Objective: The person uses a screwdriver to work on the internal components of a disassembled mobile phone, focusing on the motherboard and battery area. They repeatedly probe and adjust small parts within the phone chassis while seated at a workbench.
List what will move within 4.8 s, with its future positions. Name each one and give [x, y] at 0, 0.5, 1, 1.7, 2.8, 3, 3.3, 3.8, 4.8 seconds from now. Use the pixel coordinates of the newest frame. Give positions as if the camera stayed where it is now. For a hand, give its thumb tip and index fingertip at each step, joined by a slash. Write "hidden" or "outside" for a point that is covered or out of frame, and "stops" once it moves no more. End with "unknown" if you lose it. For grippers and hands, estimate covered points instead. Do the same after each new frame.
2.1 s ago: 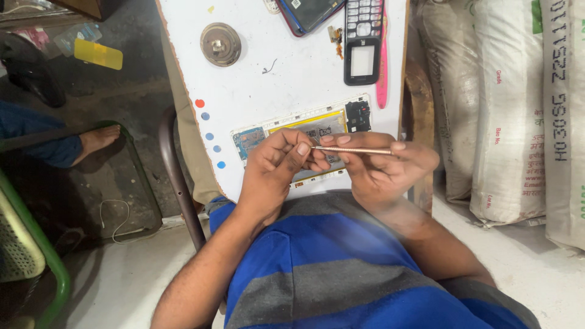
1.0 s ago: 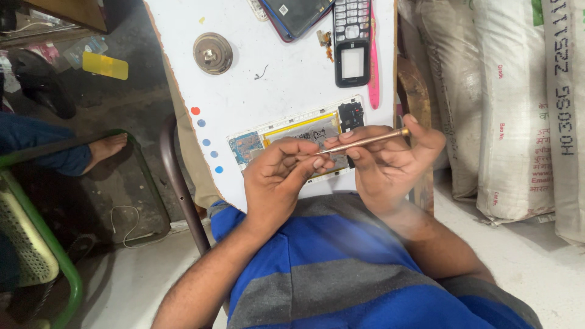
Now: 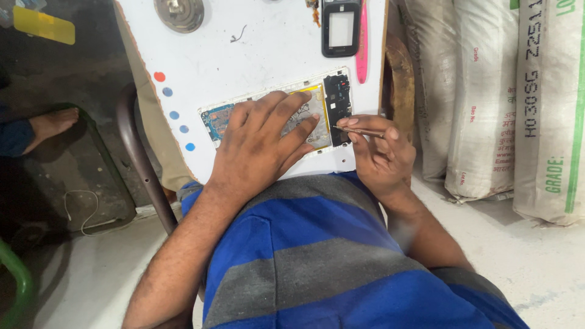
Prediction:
copper precision screwdriver: [363, 132] [406, 139] [385, 147] [380, 152] [372, 154] [372, 153] [370, 153] stops
right hand: [355, 134]/[393, 125] [394, 141]/[449, 127] [374, 147]/[416, 149] [370, 149]/[399, 145] [358, 151]/[376, 147] [355, 158]/[386, 149] [356, 148]/[388, 147] [355, 151]/[385, 147] [357, 152]/[388, 151]

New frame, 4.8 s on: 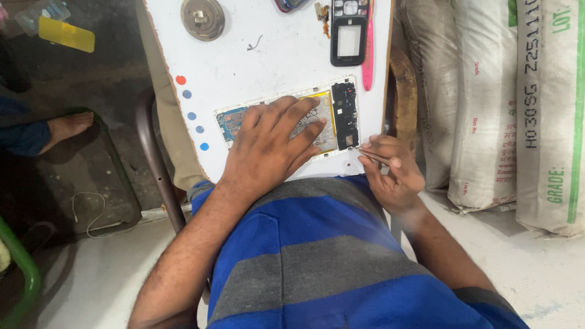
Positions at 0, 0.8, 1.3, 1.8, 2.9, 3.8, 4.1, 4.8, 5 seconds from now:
copper precision screwdriver: [373, 156] [378, 156] [379, 155] [372, 154] [374, 152] [417, 108] [398, 77] [375, 44] [378, 55]
left hand: [317, 153]/[319, 124] [316, 152]/[318, 122] [317, 149]/[320, 120] [317, 149]/[319, 119] [319, 149]/[321, 118] [336, 140]/[344, 93] [331, 120]/[338, 73] [322, 93]/[321, 59] [326, 100]/[328, 71]
right hand: [363, 156]/[394, 153] [370, 152]/[399, 149] [368, 152]/[391, 148] [363, 153]/[379, 147] [365, 153]/[394, 149] [415, 113]/[446, 87] [395, 84]/[428, 47] [362, 52]/[410, 7] [367, 59]/[416, 18]

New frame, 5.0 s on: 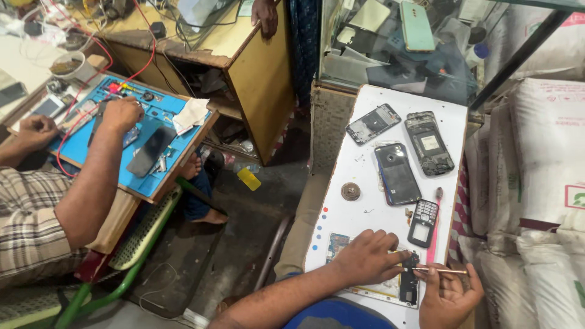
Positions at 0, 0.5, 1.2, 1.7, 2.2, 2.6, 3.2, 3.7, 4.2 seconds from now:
copper precision screwdriver: [441, 271] [446, 271] [446, 270] [448, 269] [448, 270] [451, 274] [471, 284] [471, 273] [468, 268]
left hand: [399, 273]/[408, 256] [402, 274]/[404, 258] [406, 271]/[403, 260] [406, 271]/[401, 260] [406, 271]/[402, 261] [414, 275]/[414, 264] [437, 282]/[439, 271] [429, 267]/[432, 257] [428, 261]/[429, 251]
right hand: [433, 268]/[471, 262] [436, 269]/[475, 265] [440, 268]/[479, 264] [440, 267]/[480, 263] [441, 268]/[480, 264] [443, 274]/[478, 264] [455, 285]/[494, 276] [456, 272]/[493, 263] [454, 265]/[493, 259]

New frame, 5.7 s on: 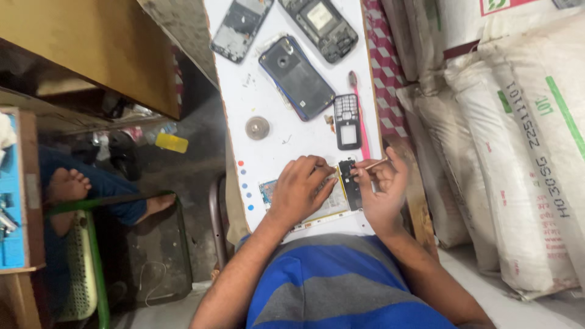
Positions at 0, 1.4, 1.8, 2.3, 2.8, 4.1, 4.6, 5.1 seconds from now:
copper precision screwdriver: [372, 165] [363, 170] [365, 169] [366, 167] [367, 166] [381, 194] [359, 207] [361, 197]
left hand: [334, 182]/[331, 173] [258, 153]/[228, 127] [260, 145]/[240, 125] [260, 144]/[236, 130] [237, 138]/[230, 134] [285, 189]/[289, 192] [302, 204]/[307, 210] [304, 203]/[308, 204]
right hand: [360, 171]/[386, 147] [353, 175]/[378, 157] [355, 173]/[382, 157] [357, 170]/[386, 154] [358, 169]/[387, 155] [373, 192]/[419, 174] [351, 213]/[392, 193] [351, 202]/[389, 181]

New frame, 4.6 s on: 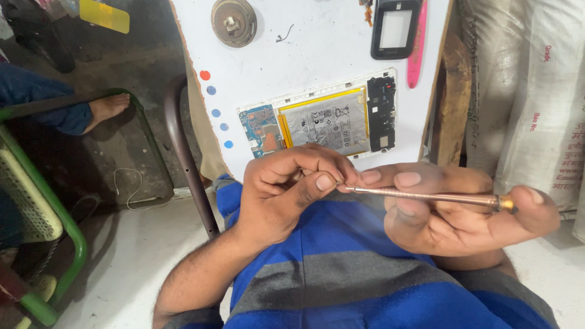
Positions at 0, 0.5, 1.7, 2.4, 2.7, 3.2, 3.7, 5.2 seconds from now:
copper precision screwdriver: [430, 196] [432, 176] [403, 118] [400, 115] [400, 115] [414, 112] [354, 123] [368, 130]
round metal speaker magnet: [234, 22] [234, 22] [234, 22] [234, 22] [232, 32] [231, 64] [291, 120] [324, 134]
left hand: [328, 178]/[334, 185] [330, 173]/[335, 174] [224, 31]/[219, 29] [242, 62]/[205, 15] [241, 58]/[209, 15] [239, 90]/[202, 53] [298, 142]/[249, 110] [330, 161]/[302, 124]
right hand: [407, 196]/[514, 193] [407, 177]/[505, 163] [388, 122]/[441, 102] [385, 120]/[436, 102] [384, 119]/[435, 100] [396, 121]/[455, 90] [348, 133]/[383, 76] [361, 139]/[399, 83]

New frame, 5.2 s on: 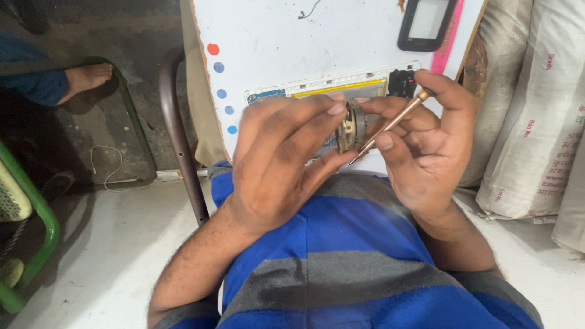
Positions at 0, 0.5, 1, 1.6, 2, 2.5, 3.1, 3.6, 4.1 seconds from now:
copper precision screwdriver: [390, 126] [398, 119] [427, 115] [438, 175] [420, 199] [424, 200] [421, 206] [425, 190] [423, 182]
round metal speaker magnet: [351, 127] [351, 140] [350, 144] [354, 147] [354, 151] [357, 154] [356, 158] stops
left hand: [354, 157]/[337, 114] [367, 162]/[350, 114] [370, 172]/[350, 112] [350, 178]/[333, 102] [345, 179]/[338, 113] [350, 180]/[344, 113] [349, 181]/[348, 113] [345, 175]/[348, 115] [348, 184]/[345, 113]
right hand: [385, 135]/[427, 79] [391, 132]/[428, 80] [414, 127]/[422, 91] [385, 157]/[398, 147] [367, 168]/[388, 155] [367, 174]/[388, 162] [370, 177]/[385, 165] [370, 174]/[389, 162] [376, 174]/[390, 162]

